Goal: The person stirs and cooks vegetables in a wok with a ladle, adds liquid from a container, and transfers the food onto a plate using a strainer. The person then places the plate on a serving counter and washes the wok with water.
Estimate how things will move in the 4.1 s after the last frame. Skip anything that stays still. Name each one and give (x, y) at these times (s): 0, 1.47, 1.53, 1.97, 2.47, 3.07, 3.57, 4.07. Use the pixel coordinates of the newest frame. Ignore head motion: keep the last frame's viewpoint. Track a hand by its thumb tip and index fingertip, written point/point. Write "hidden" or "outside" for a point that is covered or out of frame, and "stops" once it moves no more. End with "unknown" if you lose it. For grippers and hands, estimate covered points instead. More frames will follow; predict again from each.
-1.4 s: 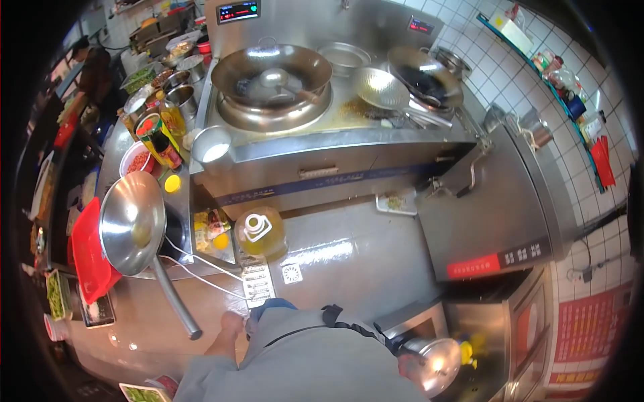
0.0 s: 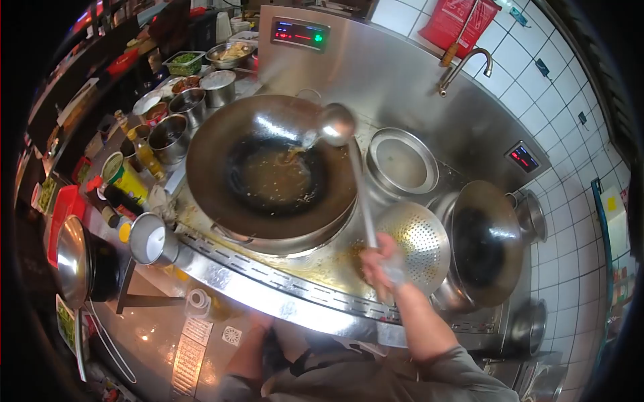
long steel ladle with wooden grip: (354, 166) (409, 180) (397, 190) (433, 190) (412, 187) (384, 184) (357, 227) (357, 227)
left hand: (272, 306)/(266, 299) (225, 232)/(222, 232) (226, 227)/(224, 231) (225, 333)/(228, 336) unknown
right hand: (367, 253)/(368, 237) (469, 254)/(445, 247) (464, 266)/(441, 261) (438, 250)/(437, 247) unknown

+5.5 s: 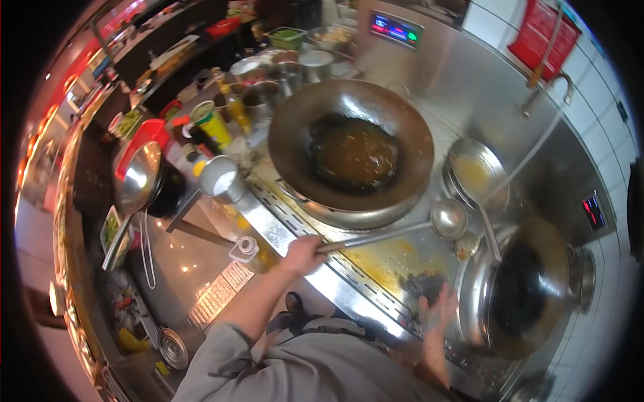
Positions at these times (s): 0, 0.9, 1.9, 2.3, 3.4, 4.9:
large dark wok: (351, 147) (351, 147) (351, 147) (351, 147) (351, 147) (339, 159)
long steel ladle with wooden grip: (411, 228) hidden hidden hidden (361, 226) (436, 264)
steel wool scrubber: (423, 288) (336, 182) (343, 171) (323, 146) (318, 183) hidden
left hand: (321, 254)/(321, 238) (335, 290)/(340, 293) (250, 296)/(248, 299) (244, 292)/(242, 295) (244, 302)/(241, 303) (274, 208)/(260, 214)
right hand: (424, 301)/(443, 286) (370, 185)/(370, 180) (362, 169)/(362, 168) (343, 155)/(345, 155) (343, 188)/(343, 189) (412, 318)/(419, 310)

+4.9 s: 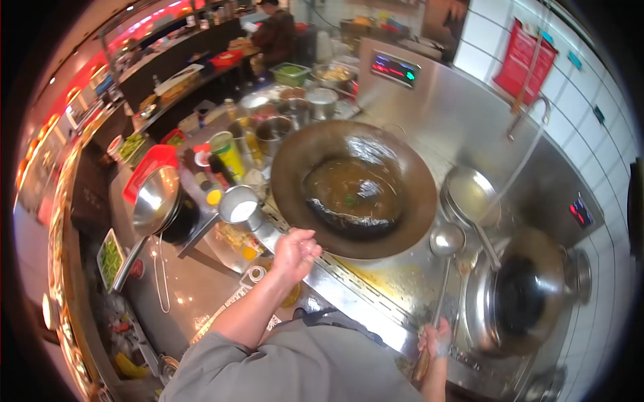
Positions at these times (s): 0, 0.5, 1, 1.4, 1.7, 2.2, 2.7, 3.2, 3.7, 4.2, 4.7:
large dark wok: (353, 190) (356, 192) (389, 188) (380, 190) (366, 207) (351, 193) (355, 192) (357, 185) (358, 181) stops
long steel ladle with wooden grip: (446, 273) (448, 203) (448, 214) (454, 221) (498, 197) (522, 163) (508, 174) (472, 208) (462, 183) (478, 217) (462, 219)
left hand: (310, 230)/(297, 236) (320, 259)/(299, 260) (366, 293)/(350, 290) (337, 265)/(322, 259) (289, 241)/(282, 236) (292, 233)/(283, 236) (300, 226)/(291, 226) (313, 221)/(301, 226) (326, 214)/(314, 217) stops
right hand: (429, 325)/(433, 317) (430, 257)/(434, 247) (423, 259)/(428, 256) (435, 267)/(438, 259) (475, 246)/(479, 236) (505, 203)/(509, 201) (487, 230)/(494, 220) (463, 230)/(464, 230) (457, 206)/(461, 207) (481, 229)/(481, 232) (484, 269)/(474, 259)

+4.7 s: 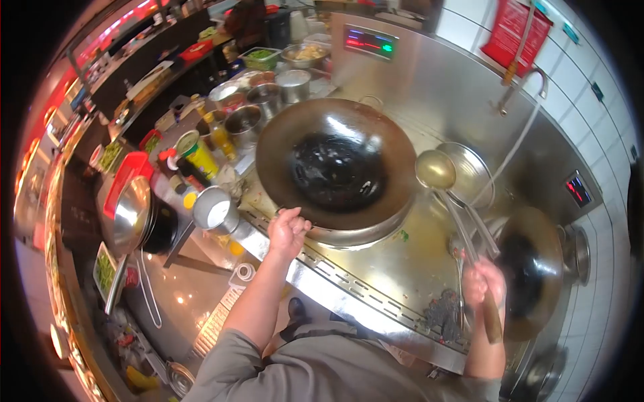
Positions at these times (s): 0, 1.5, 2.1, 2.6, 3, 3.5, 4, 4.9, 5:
long steel ladle with wooden grip: (453, 209) hidden (435, 252) stops
shiny long-handled steel pan: (132, 213) (124, 222) (83, 205) (132, 210) stops
fine mesh strainer with wire handle: (142, 266) (148, 272) (135, 190) (363, 157) (463, 170) (467, 174) (434, 98) (464, 179) (464, 179)
left hand: (298, 209)/(287, 214) (128, 295)/(128, 288) (97, 297)/(95, 277) (135, 281)/(136, 271) (125, 274)/(135, 269) (185, 326)/(194, 331) (226, 327)/(224, 327) (236, 324)/(234, 319) (239, 322)/(237, 317)
right hand: (478, 267)/(467, 255) (158, 287)/(161, 287) (168, 272)/(172, 271) (344, 286)/(352, 281) (444, 224)/(448, 222) (456, 238)/(462, 237) (452, 186)/(452, 171) (471, 244)/(475, 239) (478, 260)/(489, 252)

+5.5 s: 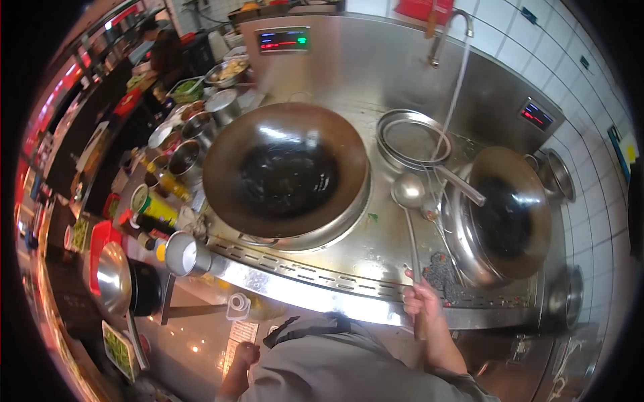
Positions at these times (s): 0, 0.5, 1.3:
long steel ladle with wooden grip: (411, 226) (424, 154) (407, 153)
left hand: (259, 347)/(256, 345) (316, 313)/(308, 305) (261, 349)/(257, 350)
right hand: (413, 286)/(408, 277) (423, 197)/(426, 193) (454, 184)/(430, 183)

